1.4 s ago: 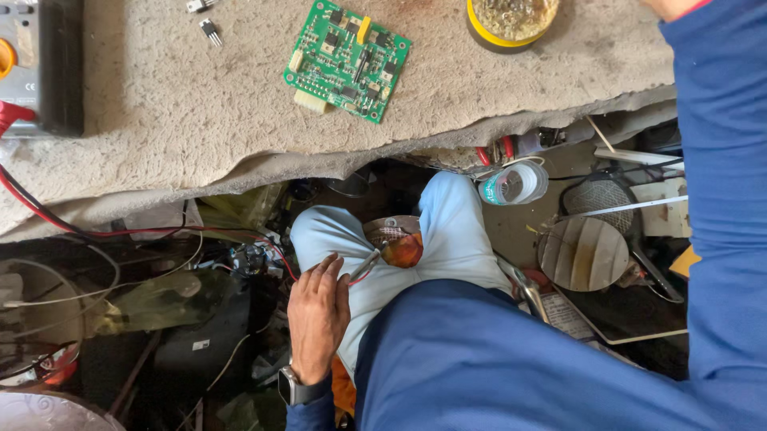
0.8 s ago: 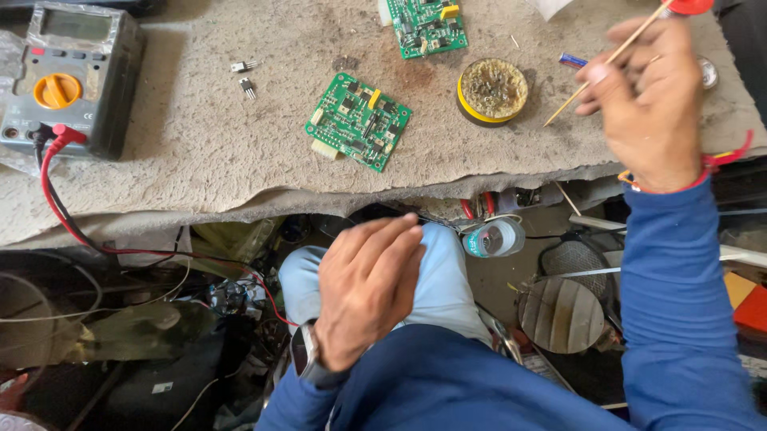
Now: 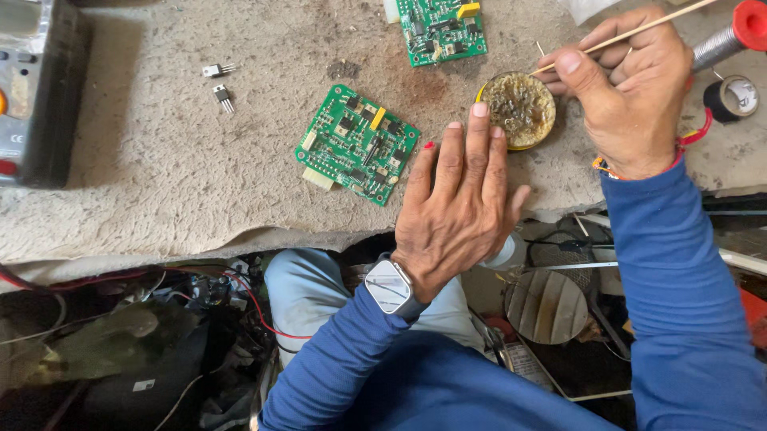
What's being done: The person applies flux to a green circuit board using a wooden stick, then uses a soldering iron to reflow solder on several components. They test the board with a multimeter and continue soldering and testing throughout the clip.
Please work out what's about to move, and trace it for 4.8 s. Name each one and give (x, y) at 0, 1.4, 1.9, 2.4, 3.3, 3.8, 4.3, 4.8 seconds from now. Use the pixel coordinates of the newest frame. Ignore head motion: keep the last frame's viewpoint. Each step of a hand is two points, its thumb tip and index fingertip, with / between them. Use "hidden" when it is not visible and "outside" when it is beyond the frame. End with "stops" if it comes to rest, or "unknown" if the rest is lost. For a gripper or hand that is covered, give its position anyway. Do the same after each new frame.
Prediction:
green circuit board: (357, 144) (357, 144) (393, 157) (395, 164) (386, 164) (385, 165) (358, 161) (377, 152)
thin wooden stick: (623, 36) (631, 11) (540, 239) (518, 230) (456, 263) (460, 270) (501, 251) (490, 234)
left hand: (522, 187)/(494, 126) (487, 234)/(478, 187) (390, 259)/(357, 219) (393, 242)/(270, 97) (384, 239)/(247, 99) (383, 238)/(246, 99) (386, 228)/(271, 170) (381, 214)/(325, 193)
right hand: (564, 51)/(593, 35) (648, 42)/(636, 34) (451, 182)/(477, 178) (417, 183)/(436, 180) (397, 209)/(397, 202) (411, 215)/(394, 212) (428, 194)/(440, 184) (412, 198)/(416, 189)

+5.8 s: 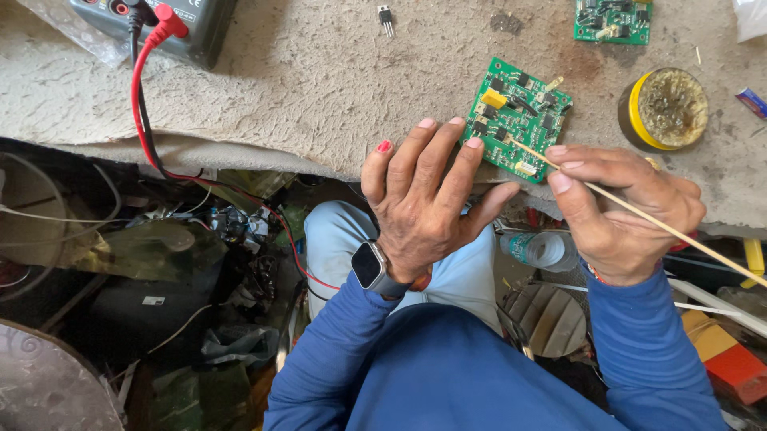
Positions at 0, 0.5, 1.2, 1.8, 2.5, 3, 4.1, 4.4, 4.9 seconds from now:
green circuit board: (516, 120) (518, 121) (518, 128) (535, 129) (535, 129) (535, 129) (535, 129) (527, 122) (531, 145)
thin wooden stick: (642, 214) (689, 218) outside outside outside outside (758, 89) (741, 200) (682, 258)
left hand: (514, 179)/(474, 140) (508, 184)/(473, 141) (507, 194)/(476, 147) (655, 229)/(672, 160) (649, 226)/(646, 141) (652, 226)/(646, 142) (556, 201)/(614, 90) (482, 161)/outside (582, 219)/(480, 104)
right hand: (561, 167)/(574, 160) (613, 170)/(628, 165) (712, 140)/(740, 138) (723, 114)/(749, 112) (706, 116)/(736, 112) (713, 113)/(748, 108) (750, 134)/(755, 126) (708, 199)/(728, 193) (646, 226)/(658, 217)

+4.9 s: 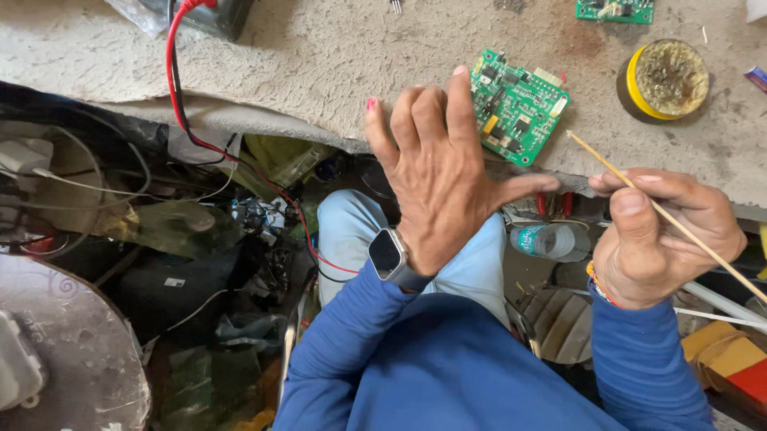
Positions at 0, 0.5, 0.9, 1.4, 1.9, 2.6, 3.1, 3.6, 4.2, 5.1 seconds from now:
thin wooden stick: (671, 220) (677, 235) (630, 237) (620, 227) (606, 235) (614, 256) (660, 266) outside (679, 298) outside
left hand: (566, 179)/(463, 65) (487, 157)/(503, 17) (523, 157)/(455, 70) (520, 159)/(458, 74) (520, 160)/(457, 77) (520, 160)/(458, 77) (524, 160)/(453, 76) (546, 169)/(467, 86) (547, 216)/(514, 146) (572, 273)/(600, 257)
right hand: (635, 190)/(649, 183) (639, 208)/(651, 189) (590, 195)/(601, 183) (579, 186)/(587, 176) (565, 194)/(569, 189) (571, 207)/(563, 207) (609, 211)/(615, 213) outside (648, 213)/(687, 211) (764, 219)/outside

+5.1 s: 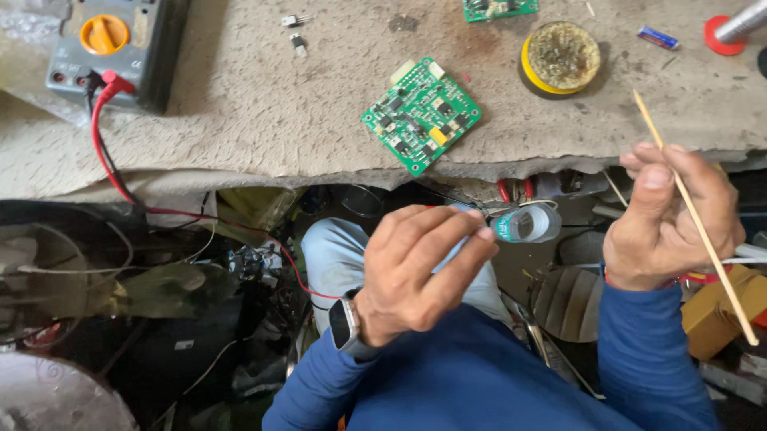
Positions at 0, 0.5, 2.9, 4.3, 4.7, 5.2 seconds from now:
thin wooden stick: (695, 218) (499, 290) (339, 44) stops
red precision screwdriver: hidden hidden hidden (476, 222) (448, 235) (372, 116)
left hand: (488, 250)/(493, 230) (535, 322)/(528, 248) (334, 149)/(351, 136) (458, 238)/(462, 207) (472, 238)/(463, 211) (400, 116)/(397, 109)
right hand: (644, 163)/(662, 142) (527, 253)/(555, 226) (491, 148)/(502, 149) (503, 208)/(498, 199) (517, 232)/(491, 217) (746, 200)/(706, 181)

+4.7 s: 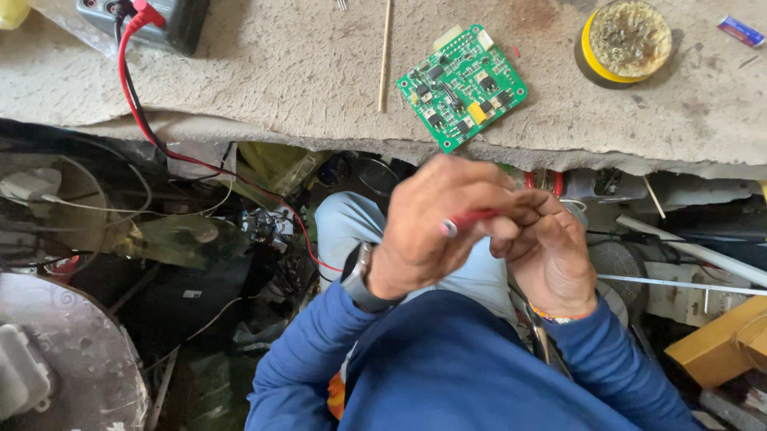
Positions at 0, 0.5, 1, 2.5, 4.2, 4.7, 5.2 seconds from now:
red precision screwdriver: (482, 218) (425, 83) (392, 77) (388, 86) (387, 103) (383, 95) (373, 104)
left hand: (510, 221)/(507, 190) (454, 85)/(452, 79) (418, 97)/(401, 76) (415, 87)/(416, 84) (414, 101)/(402, 97) (413, 97)/(382, 89) (402, 105)/(375, 96)
right hand: (552, 226)/(527, 208) outside outside outside unknown

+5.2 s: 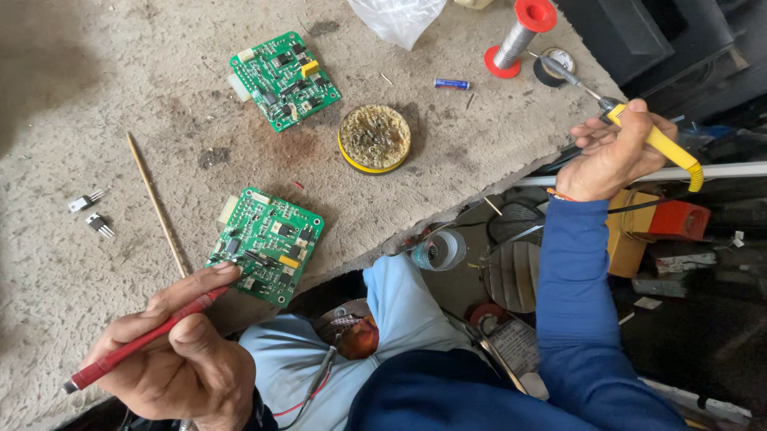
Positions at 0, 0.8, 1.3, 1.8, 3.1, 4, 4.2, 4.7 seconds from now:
red precision screwdriver: (153, 335) (153, 332) (200, 283) (190, 296) (195, 322) (194, 312) stops
yellow soldering iron: (621, 115) (617, 114) (553, 122) (501, 127) (438, 162) (417, 193) stops
left hand: (185, 318)/(154, 319) (188, 311)/(152, 314) (217, 277)/(212, 273) (217, 287)/(206, 286) (227, 313)/(202, 308) (230, 301)/(199, 293) (236, 298)/(208, 290) (233, 300)/(206, 292)
right hand: (644, 105)/(634, 113) (646, 105)/(630, 114) (573, 115)/(569, 119) (536, 141)/(534, 144) (447, 170)/(466, 178) (422, 208)/(446, 183) stops

